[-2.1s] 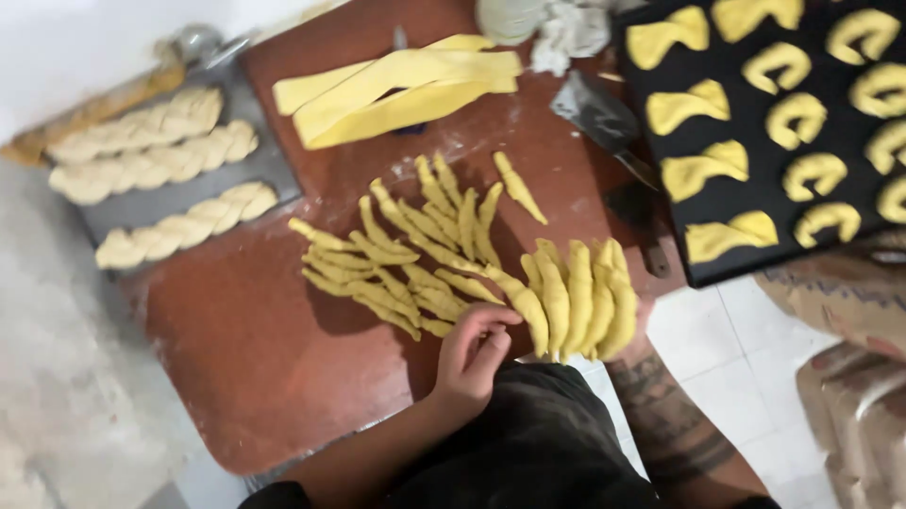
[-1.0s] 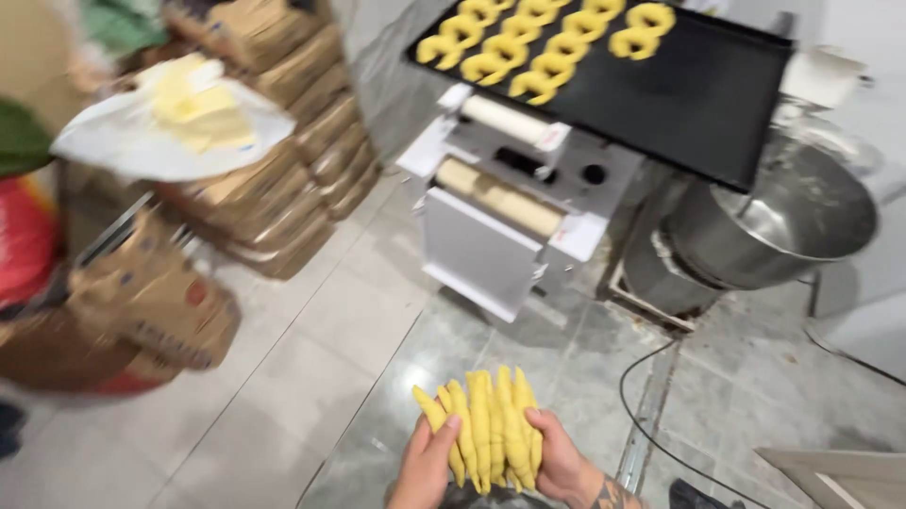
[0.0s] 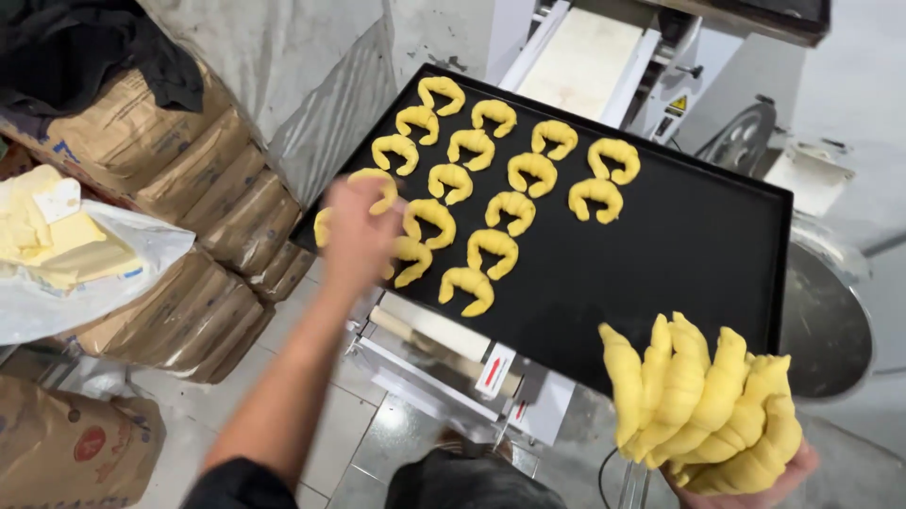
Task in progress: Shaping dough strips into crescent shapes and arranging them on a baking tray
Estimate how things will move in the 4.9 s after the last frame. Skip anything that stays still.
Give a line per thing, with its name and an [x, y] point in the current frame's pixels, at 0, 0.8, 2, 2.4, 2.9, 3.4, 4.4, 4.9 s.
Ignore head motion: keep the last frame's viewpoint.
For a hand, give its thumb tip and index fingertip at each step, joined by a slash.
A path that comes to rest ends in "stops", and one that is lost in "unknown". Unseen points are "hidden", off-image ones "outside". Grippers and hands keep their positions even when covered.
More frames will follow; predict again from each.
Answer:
black baking tray: [559, 233] [544, 244] [539, 231] stops
bunch of rolled dough strips: [701, 407] [639, 289] [642, 298] stops
rolled yellow dough piece: hidden hidden [720, 241] [693, 186] [690, 172] [692, 176] [694, 166] [694, 166]
rolled yellow dough piece: hidden hidden hidden hidden hidden hidden [758, 253] [762, 216]
left hand: [402, 215]/[392, 186] [337, 169]/[334, 189] [689, 243]/[689, 255] [656, 171]/[657, 182] [665, 181]/[659, 182] [672, 184]/[664, 183] [694, 269]/[723, 256] [726, 206]/[745, 210]
right hand: [800, 441]/[718, 449] [679, 264]/[627, 267] [743, 260]/[728, 242] [720, 216]/[711, 215] [698, 205]/[693, 192] [691, 211]/[693, 200] [752, 284]/[760, 281] [787, 250]/[787, 247]

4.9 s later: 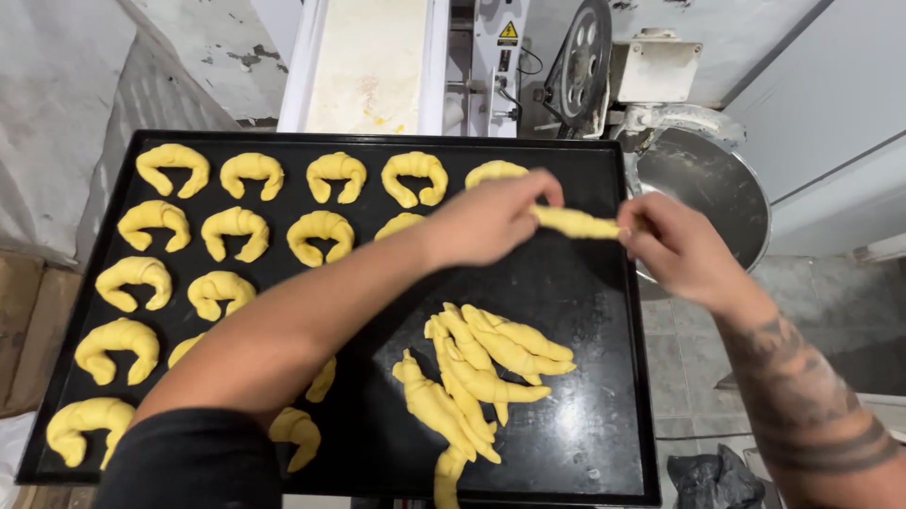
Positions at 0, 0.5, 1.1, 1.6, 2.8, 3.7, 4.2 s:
rolled yellow dough piece: [573, 222] [576, 167] stops
rolled yellow dough piece: hidden hidden hidden hidden [589, 334] [496, 214] [494, 223]
left hand: [535, 218]/[558, 211] [555, 183]/[550, 183] [561, 196]/[557, 200] [563, 207]/[562, 203] [476, 440]/[464, 407] [472, 260]/[471, 240] [470, 249]/[458, 259]
right hand: [623, 235]/[621, 231] [596, 202]/[592, 187] [590, 207]/[599, 208] [595, 232]/[594, 208] [589, 336]/[577, 323] [516, 269]/[508, 235] [509, 276]/[506, 257]

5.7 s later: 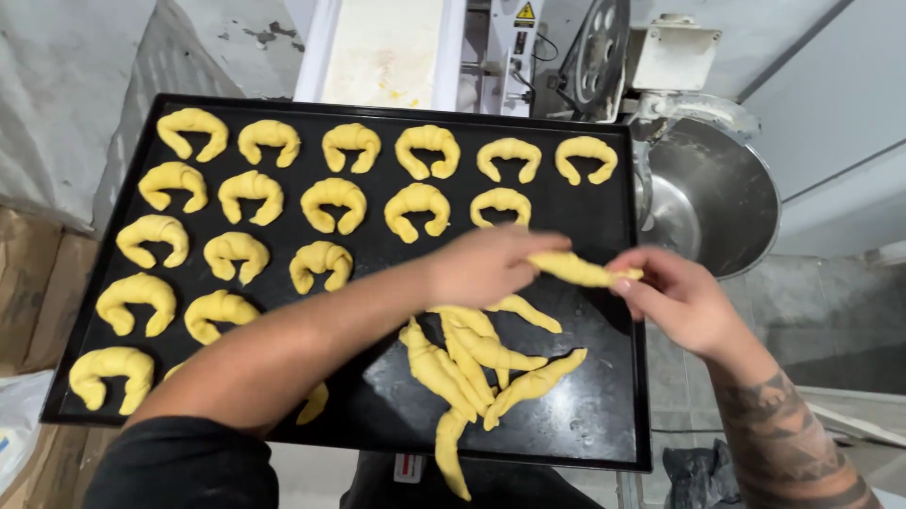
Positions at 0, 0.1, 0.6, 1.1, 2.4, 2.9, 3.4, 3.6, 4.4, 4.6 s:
rolled yellow dough piece: [573, 269] [577, 248] [591, 201] [581, 207] stops
rolled yellow dough piece: hidden hidden hidden hidden hidden hidden hidden hidden [531, 349] [512, 343]
left hand: [532, 262]/[567, 243] [532, 246]/[553, 233] [565, 225]/[562, 224] [526, 243]/[551, 232] [359, 276]/[356, 281] [384, 280]/[378, 286] [410, 293]/[415, 268] [393, 329]/[406, 303] [505, 386]/[500, 371] [474, 356]/[492, 338]
right hand: [620, 283]/[614, 275] [628, 268]/[622, 256] [607, 246]/[604, 227] [604, 262]/[600, 244] [444, 289]/[444, 283] [426, 292]/[428, 274] unknown

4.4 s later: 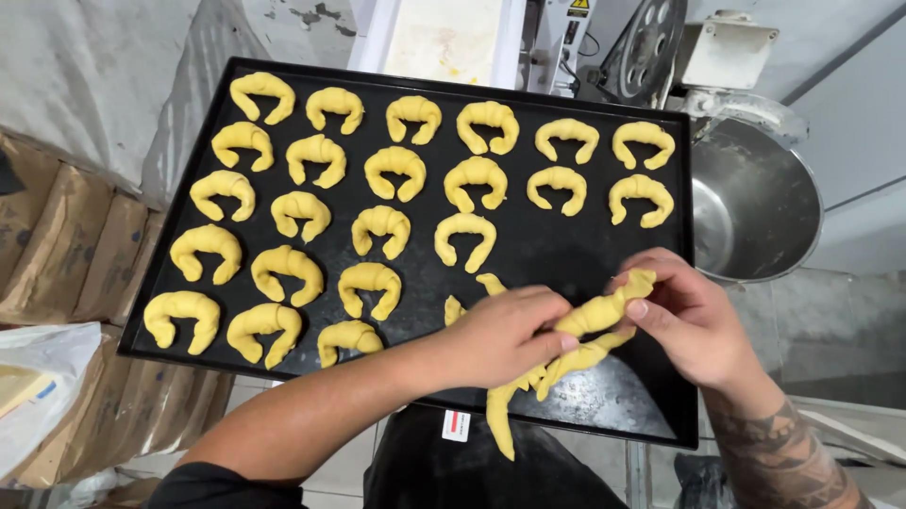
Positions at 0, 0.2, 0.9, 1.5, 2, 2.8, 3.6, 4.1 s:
bunch of rolled dough strips: [535, 368] [535, 368] [535, 368] [535, 368] [535, 368] [535, 368] [535, 368] [504, 356]
rolled yellow dough piece: [597, 312] [574, 309] [554, 234] [556, 236] [543, 237] stops
rolled yellow dough piece: hidden [521, 346] [521, 346] [521, 346] [589, 337] [643, 243] [635, 243] [635, 243]
left hand: [570, 346]/[562, 334] [542, 315]/[557, 301] [527, 258]/[524, 260] [526, 263]/[527, 260] [566, 348]/[579, 314] [624, 258]/[617, 264] [579, 290]/[613, 283] [479, 336]/[494, 330]
right hand: [628, 305]/[618, 284] [620, 306]/[609, 300] [572, 275]/[567, 262] [567, 314]/[556, 283] [636, 343]/[620, 319] [661, 277]/[661, 267] [650, 314]/[659, 281] [617, 379]/[618, 350]

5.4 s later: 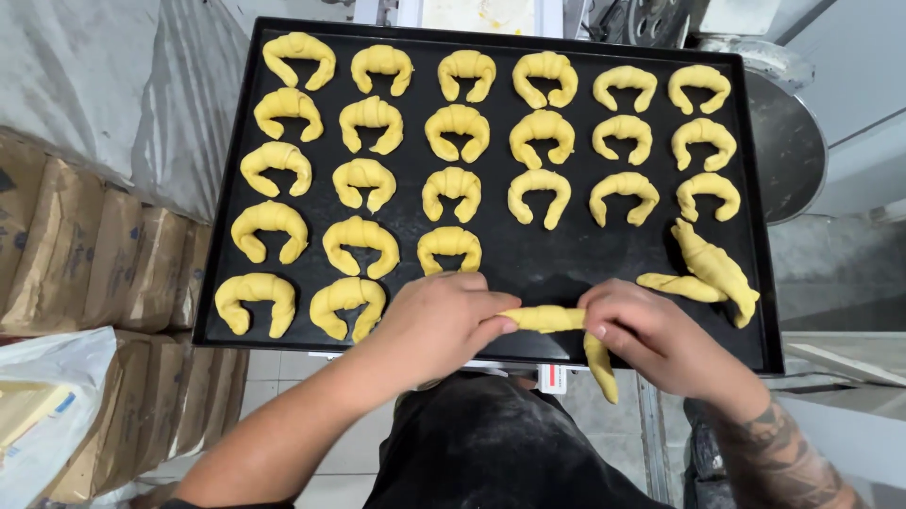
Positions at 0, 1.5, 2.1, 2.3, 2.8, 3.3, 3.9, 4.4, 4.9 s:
rolled yellow dough piece: [545, 318] [547, 240] stops
rolled yellow dough piece: [600, 363] [600, 363] [581, 338] [550, 382] [529, 305] [532, 309] stops
left hand: [506, 323]/[516, 310] [516, 287]/[515, 287] [554, 366]/[559, 340] [510, 384]/[524, 365] [503, 344]/[515, 322] [509, 337]/[493, 339] [524, 337]/[521, 323] [520, 259]/[510, 267] [518, 276]/[506, 287]
right hand: [596, 327]/[583, 330] [627, 321]/[599, 296] [618, 340]/[612, 319] [618, 382]/[598, 381] [563, 353]/[541, 322] [574, 364]/[548, 347] [572, 382]/[561, 350] [560, 282]/[563, 274] [568, 300]/[556, 290]

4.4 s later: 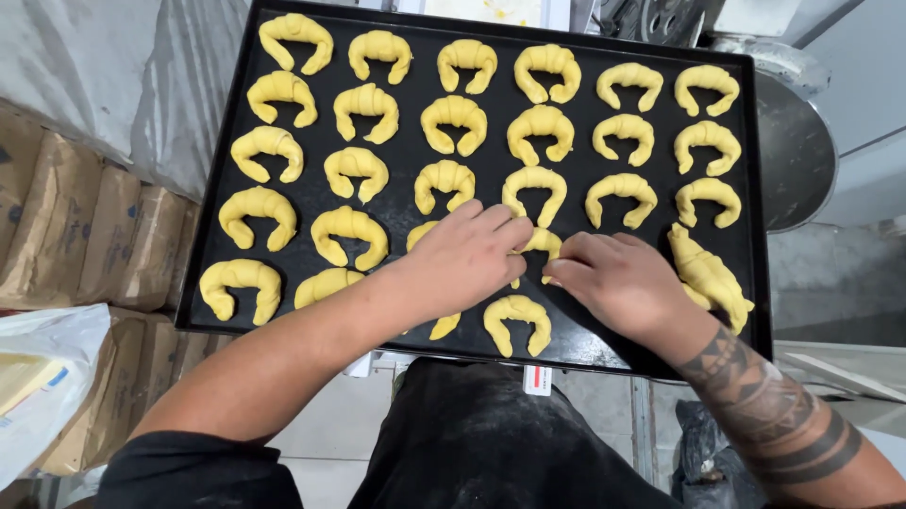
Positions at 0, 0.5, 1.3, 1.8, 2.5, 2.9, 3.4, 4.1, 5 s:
rolled yellow dough piece: [542, 240] [540, 239] [581, 242] stops
rolled yellow dough piece: hidden hidden hidden [718, 306] [628, 237] [624, 240] [627, 241] stops
rolled yellow dough piece: [671, 289] [671, 289] [671, 289] [671, 289] [671, 289] [671, 289] [671, 289] [694, 315] [632, 313]
left hand: [513, 256]/[502, 265] [510, 274]/[497, 284] [548, 279]/[563, 279] [686, 348]/[685, 294] [601, 284]/[596, 266] [603, 261]/[595, 268] [609, 278]/[607, 276] [610, 291]/[608, 285] [584, 332]/[579, 325]
right hand: [553, 281]/[557, 274] [560, 300]/[549, 289] [675, 273]/[697, 244] [738, 318]/[717, 292] [657, 296]/[646, 266] [633, 283]/[636, 270] [645, 308]/[641, 274] [687, 325]/[690, 307] [678, 360]/[653, 340]

